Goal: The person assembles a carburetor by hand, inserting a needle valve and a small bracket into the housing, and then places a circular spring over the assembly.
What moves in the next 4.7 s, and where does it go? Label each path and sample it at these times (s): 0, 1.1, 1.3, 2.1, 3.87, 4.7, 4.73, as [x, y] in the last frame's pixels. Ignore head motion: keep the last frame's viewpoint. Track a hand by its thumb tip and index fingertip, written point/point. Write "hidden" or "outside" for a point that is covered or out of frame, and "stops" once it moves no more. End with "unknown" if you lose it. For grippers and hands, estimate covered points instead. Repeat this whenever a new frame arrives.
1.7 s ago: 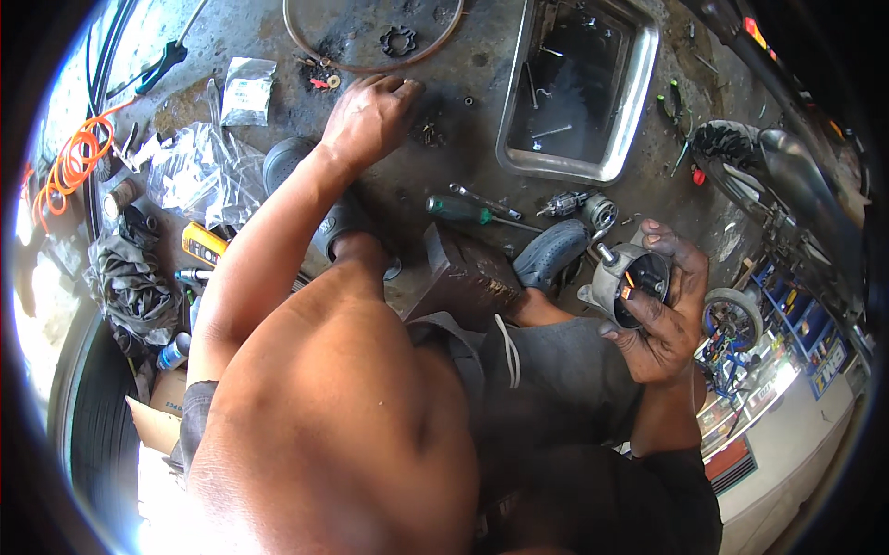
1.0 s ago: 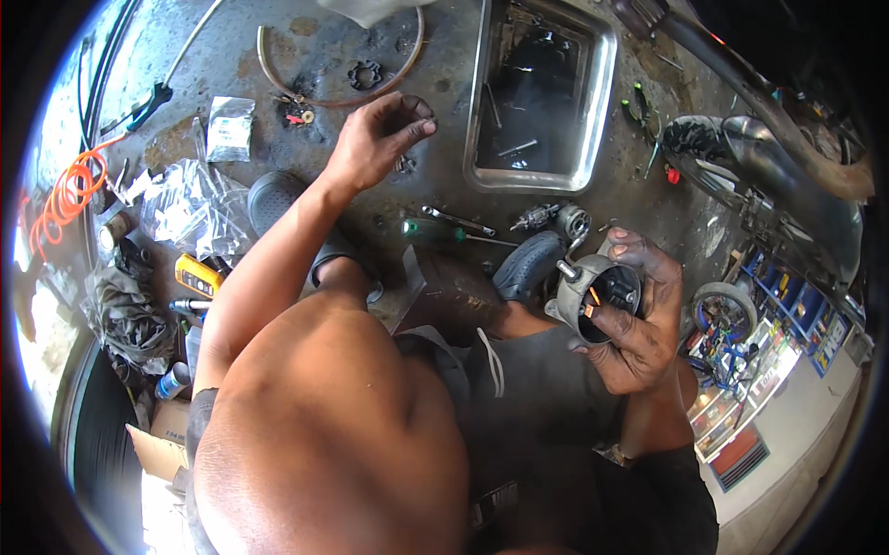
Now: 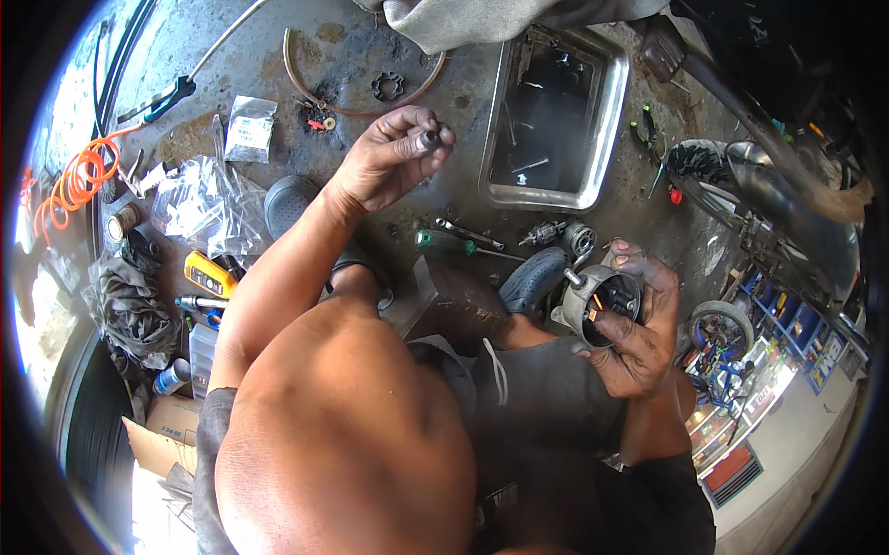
round metal housing cap: [601, 304] [598, 300] [590, 303] [577, 309] [604, 356] [779, 482] [775, 478]
terminal bolt with copper wire and brush bracket: [585, 289] [582, 285] [570, 290] [556, 301] [592, 345] [768, 472] [764, 476]
small dark ring bushing: [429, 139] [496, 225] [506, 254] [530, 279] [574, 333] [792, 508] [790, 500]
left hand: [419, 138]/[425, 125] [490, 224]/[491, 209] [502, 254]/[501, 240] [524, 281]/[527, 268] [540, 337]/[554, 314] unknown
right hand: [570, 353]/[588, 316] [568, 345]/[582, 306] [559, 350]/[571, 311] [551, 353]/[555, 316] [563, 396]/[594, 368] [724, 480]/[764, 497] [725, 479]/[765, 496]

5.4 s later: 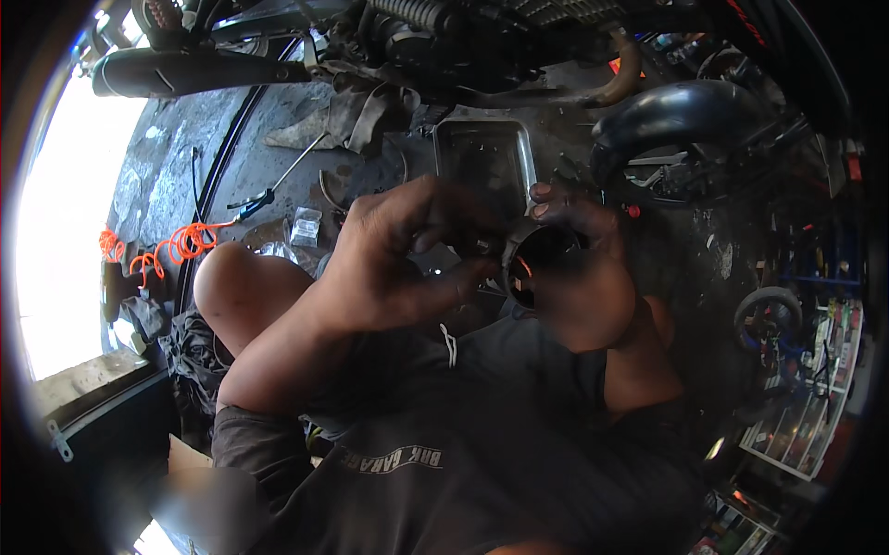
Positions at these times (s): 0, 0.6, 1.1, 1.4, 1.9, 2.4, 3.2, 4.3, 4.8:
round metal housing cap: [540, 264] [523, 266] [525, 259] [546, 238] [558, 260] [573, 249] [551, 278] [536, 268] [538, 271]
terminal bolt with copper wire and brush bracket: [521, 266] [502, 270] [501, 264] [533, 234] [538, 257] [563, 248] [542, 277] [523, 263] [517, 277]
small dark ring bushing: [486, 246] [468, 246] [471, 239] hidden hidden hidden hidden hidden hidden
left hand: [479, 267]/[489, 221] [460, 268]/[432, 248] [457, 252]/[435, 239] [406, 187]/[405, 185] [407, 220]/[403, 211] [483, 192]/[485, 179] [496, 267]/[503, 246] [481, 261]/[484, 237] [474, 276]/[480, 228]
right hand: [524, 287]/[518, 270] [509, 293]/[500, 272] [511, 301]/[504, 270] [531, 287]/[527, 237] [543, 288]/[541, 258] [565, 281]/[562, 248] [543, 310]/[550, 268] [527, 301]/[527, 250] [525, 310]/[525, 262]

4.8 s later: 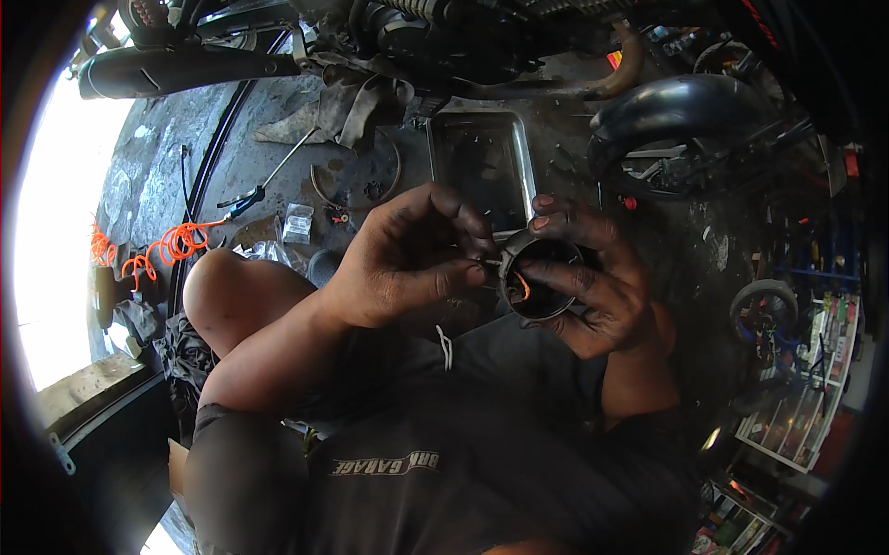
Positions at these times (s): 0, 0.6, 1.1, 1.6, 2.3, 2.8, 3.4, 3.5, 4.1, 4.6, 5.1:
round metal housing cap: [539, 275] [531, 270] [528, 249] [561, 232] [573, 233] [527, 239] [515, 238] [512, 237] [496, 220] [482, 219] [461, 277]
terminal bolt with copper wire and brush bracket: [517, 280] [510, 274] [504, 251] [557, 227] [552, 232] [513, 236] [548, 257] [546, 257] [526, 244] [542, 237] [532, 237]
left hand: [472, 280]/[478, 230] [462, 269]/[470, 238] [423, 203]/[420, 198] [379, 211]/[375, 211] [507, 191]/[505, 177] [481, 193]/[537, 200] [488, 216]/[519, 195] [483, 214]/[515, 194] [478, 222]/[496, 183] [453, 201]/[477, 184] [486, 225]/[494, 222]
right hand: [525, 314]/[526, 266] [532, 302]/[515, 265] [513, 292]/[510, 239] [554, 281]/[568, 225] [564, 271]/[572, 226] [520, 283]/[528, 233] [525, 239]/[525, 220] [525, 238]/[526, 219] [502, 242]/[508, 232] [529, 240]/[543, 233] [541, 247]/[558, 245]

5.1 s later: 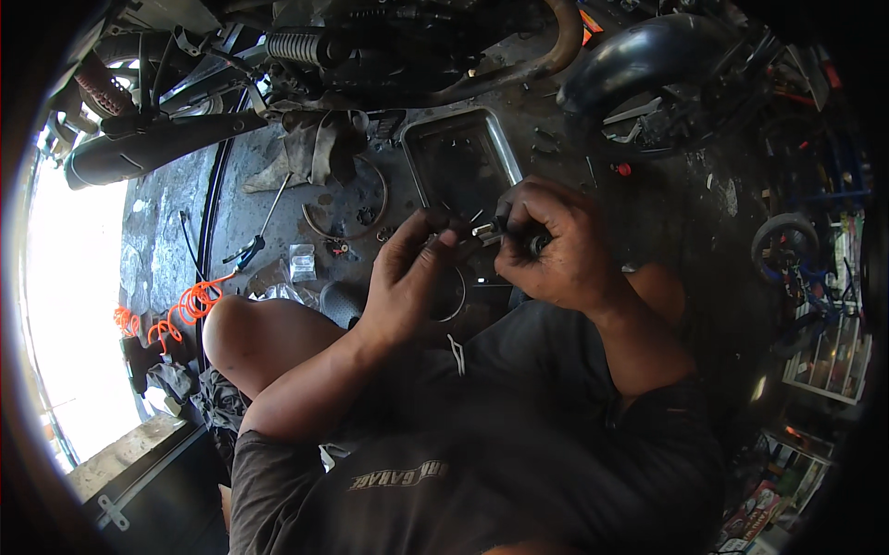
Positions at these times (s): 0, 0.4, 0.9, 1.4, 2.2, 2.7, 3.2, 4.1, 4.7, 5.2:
round metal housing cap: [439, 287] [439, 294] [434, 302] [431, 303] [426, 304] [426, 306] hidden hidden hidden hidden
terminal bolt with copper wire and brush bracket: [500, 233] [496, 237] [492, 245] [486, 245] [478, 246] [475, 252] hidden hidden hidden hidden
left hand: [450, 232]/[462, 227] [460, 243]/[462, 234] [460, 255]/[462, 241] [462, 263]/[460, 242] [462, 259]/[456, 236] [458, 266]/[460, 244] [469, 264]/[472, 246] [469, 243]/[476, 231] [472, 241]/[475, 230] [457, 259]/[463, 243]
right hand: [513, 242]/[527, 235] [489, 242]/[486, 215] [484, 255]/[478, 227] [489, 257]/[482, 226] [486, 252]/[477, 232] [483, 258]/[480, 250] [500, 259]/[494, 251] [508, 238]/[509, 231] [503, 241]/[499, 236] [497, 256]/[486, 255]

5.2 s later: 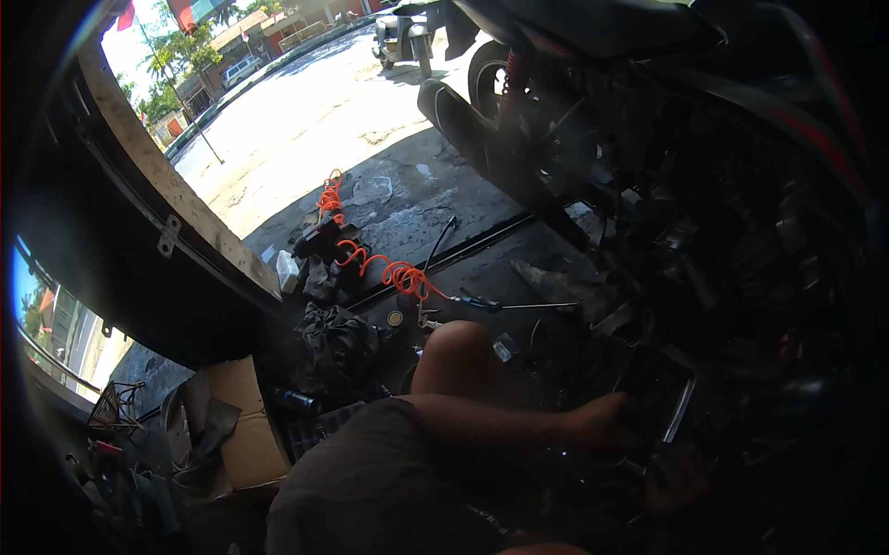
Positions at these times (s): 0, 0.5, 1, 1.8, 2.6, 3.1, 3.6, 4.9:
round metal housing cap: hidden [608, 455] [606, 452] [603, 450] [552, 388] [530, 386] [612, 451] [610, 453]
terminal bolt with copper wire and brush bracket: hidden [658, 448] [654, 450] [651, 451] [687, 432] [689, 449] [669, 453] [664, 448]
left hand: [633, 448]/[641, 443] [641, 447]/[649, 438] [639, 447]/[648, 438] [636, 448]/[639, 440] [567, 390]/[564, 386] [543, 385]/[537, 382] [662, 444]/[648, 452] [653, 442]/[654, 450]
right hand: [654, 465]/[657, 458] [653, 461]/[667, 453] [648, 459]/[664, 456] [646, 460]/[664, 459] [676, 438]/[688, 438] [684, 454]/[694, 450] [665, 458]/[679, 453] [660, 457]/[674, 450]

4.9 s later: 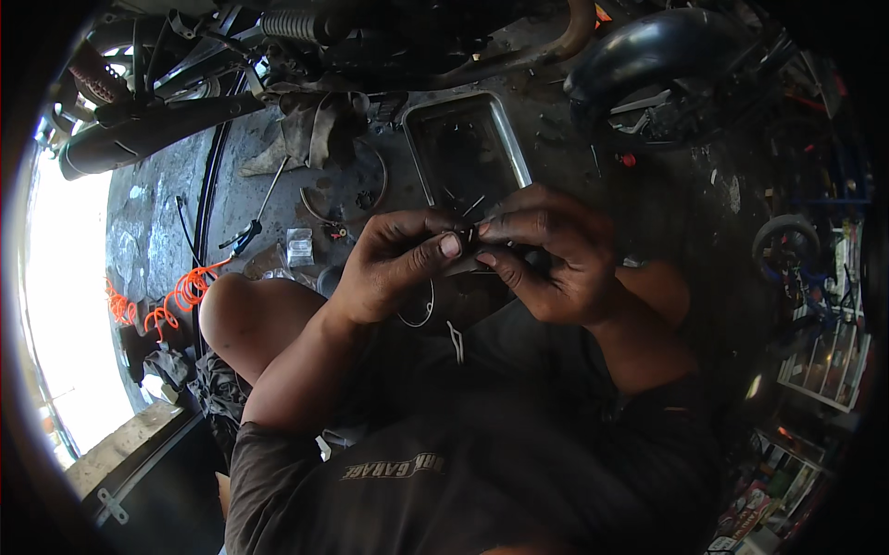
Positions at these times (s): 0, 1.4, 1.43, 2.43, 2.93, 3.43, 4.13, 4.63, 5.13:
round metal housing cap: [414, 300] [426, 236] [424, 237] [444, 248] [455, 258] [446, 255] [486, 255] [489, 245] [484, 253]
terminal bolt with copper wire and brush bracket: [478, 237] [526, 223] [524, 219] [570, 223] [590, 224] [588, 220] [488, 252] [482, 256] [449, 235]
left hand: [454, 242]/[473, 242] [424, 274]/[419, 166] [427, 274]/[414, 162] [415, 314]/[396, 160] [407, 315]/[435, 183] [395, 290]/[437, 180] [461, 313]/[462, 198] [479, 304]/[454, 221] [423, 237]/[436, 226]
right hand: [483, 252]/[490, 235] [530, 245]/[540, 223] [531, 241]/[541, 221] [568, 247]/[588, 230] [584, 251]/[607, 227] [583, 251]/[605, 227] [518, 276]/[518, 263] [496, 268]/[497, 256] [473, 286]/[473, 239]

